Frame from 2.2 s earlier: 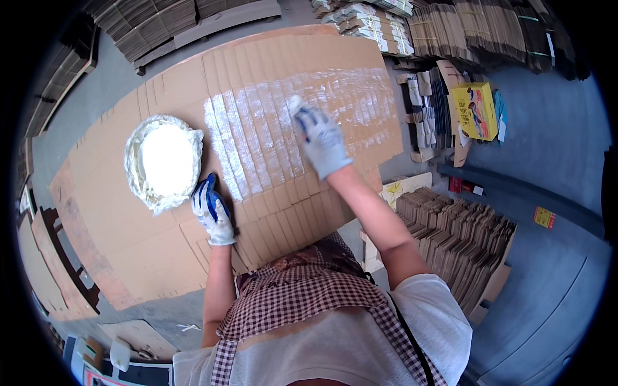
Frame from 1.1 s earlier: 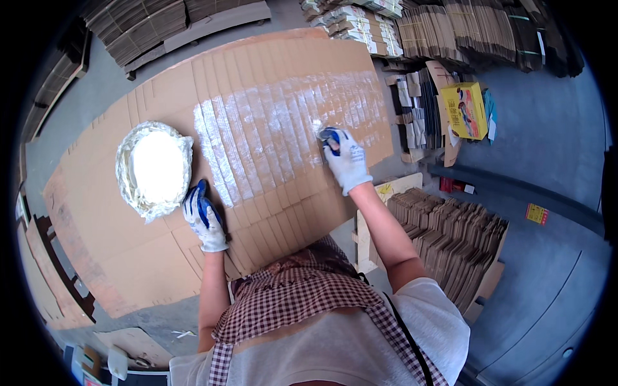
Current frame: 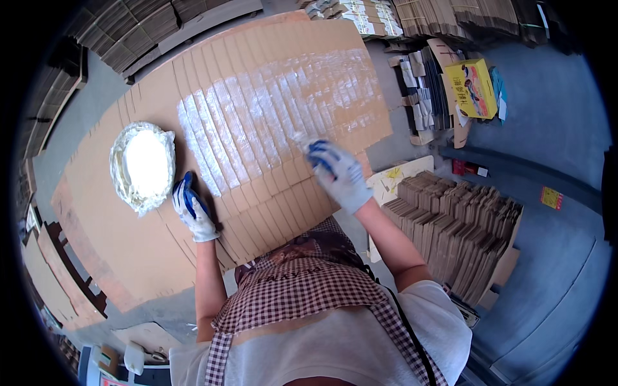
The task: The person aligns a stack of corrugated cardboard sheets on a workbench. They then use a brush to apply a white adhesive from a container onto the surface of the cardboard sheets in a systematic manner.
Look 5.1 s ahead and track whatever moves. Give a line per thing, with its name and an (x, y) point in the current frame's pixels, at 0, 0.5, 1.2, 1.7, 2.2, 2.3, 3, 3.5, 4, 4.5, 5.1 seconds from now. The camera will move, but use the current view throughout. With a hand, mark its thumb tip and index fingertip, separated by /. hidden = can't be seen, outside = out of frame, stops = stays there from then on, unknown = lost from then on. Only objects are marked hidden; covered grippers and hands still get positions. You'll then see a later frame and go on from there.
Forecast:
glue brush: (308, 146) (295, 158) (331, 111) (326, 83) (321, 100) (333, 92) (312, 68) (302, 65) (314, 61) (339, 63) (360, 112)
left hand: (193, 194)/(191, 177) (194, 193)/(187, 177) (343, 184)/(342, 164) stops
right hand: (319, 167)/(312, 154) (307, 187)/(301, 178) (340, 130)/(334, 117) (319, 96)/(327, 83) (323, 105)/(330, 94) (327, 102)/(334, 90) (305, 74)/(315, 64) (299, 66)/(313, 55) (304, 61)/(322, 55) (332, 60)/(348, 54) (354, 113)/(366, 108)

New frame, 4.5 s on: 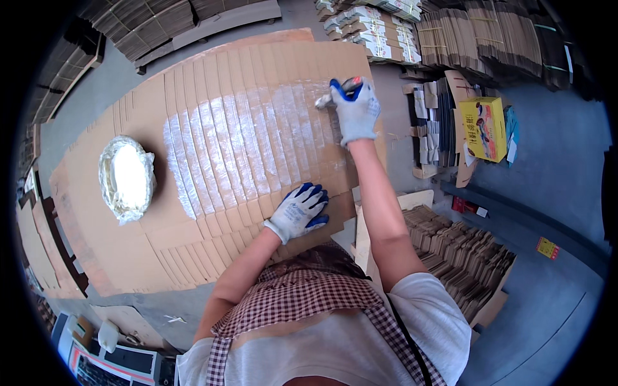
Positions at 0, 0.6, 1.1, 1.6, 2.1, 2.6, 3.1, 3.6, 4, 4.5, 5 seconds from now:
glue brush: (337, 94) (353, 149) (358, 143) (331, 127) (354, 101) (376, 144) (395, 150) (402, 162) (394, 136) (387, 118) (384, 98)
left hand: (327, 219)/(327, 200) (323, 219)/(325, 199) (330, 230)/(334, 204) (344, 219)/(347, 194) (344, 219)/(349, 194) (341, 219)/(346, 193) (338, 217)/(345, 192) (374, 204)/(380, 185) (376, 198)/(379, 186) (373, 191)/(375, 186) (375, 192)/(376, 186)
right hand: (329, 89)/(350, 84) (346, 150)/(360, 146) (351, 156)/(356, 138) (335, 155)/(325, 140) (352, 122)/(349, 106) (369, 165)/(369, 152) (396, 162)/(400, 151) (401, 164)/(405, 155) (394, 142)/(398, 135) (385, 121)/(389, 115) (384, 98)/(388, 95)

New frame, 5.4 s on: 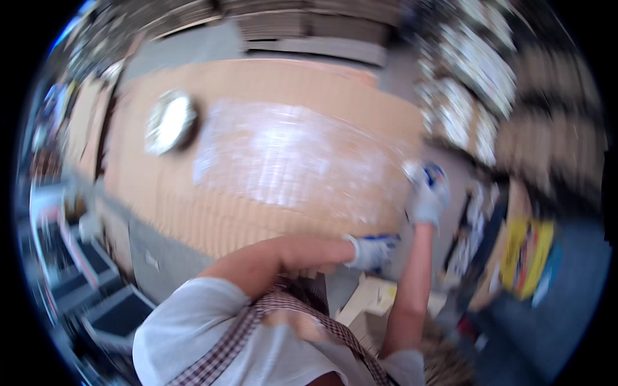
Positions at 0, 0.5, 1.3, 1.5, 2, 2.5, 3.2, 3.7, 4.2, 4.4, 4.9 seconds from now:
glue brush: (420, 174) (324, 125) (216, 91) (172, 117) (114, 233) (104, 213) (67, 220) (63, 180) (54, 168) (55, 151) (62, 130)
plastic-lined bowl of white glue: (171, 123) (171, 123) (180, 124) (149, 159) (121, 265) (112, 289) (80, 252) (64, 216) (58, 189) (57, 177) (60, 141)
left hand: (376, 269)/(382, 264) (226, 207)/(218, 177) (160, 121)/(173, 114) (135, 164)/(145, 154) (117, 279)/(120, 264) (112, 306)/(112, 295) (81, 267)/(81, 258) (62, 228)/(63, 221) (54, 199)/(57, 192) (52, 184)/(56, 178) (54, 145)/(57, 141)
right hand: (422, 170)/(427, 170) (352, 130)/(341, 117) (225, 93)/(220, 86) (180, 119)/(179, 110) (112, 223)/(113, 223) (101, 204)/(103, 204) (66, 214)/(67, 213) (63, 180)/(64, 176) (54, 165)/(54, 164) (54, 149)/(55, 147) (60, 136)/(61, 132)

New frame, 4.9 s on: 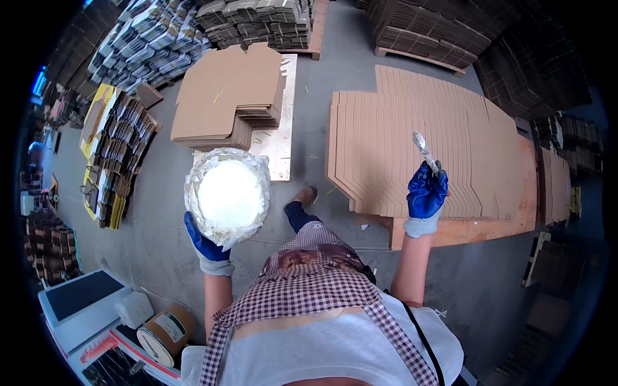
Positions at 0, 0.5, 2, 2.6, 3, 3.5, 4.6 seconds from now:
glue brush: (426, 154) (433, 165) (408, 64) (384, 92) (389, 94) (398, 90) (351, 103)
plastic-lined bowl of white glue: (228, 195) (267, 75) (413, 68) (409, 76) (408, 91) (424, 105) (483, 153)
left hand: (187, 216)/(201, 196) (232, 71)/(243, 63) (423, 52)/(429, 69) (431, 67)/(431, 83) (430, 82)/(429, 98) (454, 99)/(449, 116) (492, 138)/(498, 141)
right hand: (442, 174)/(436, 162) (440, 187)/(438, 177) (403, 57)/(414, 71) (375, 100)/(379, 99) (378, 95)/(386, 92) (388, 86)/(404, 90) (339, 96)/(351, 100)

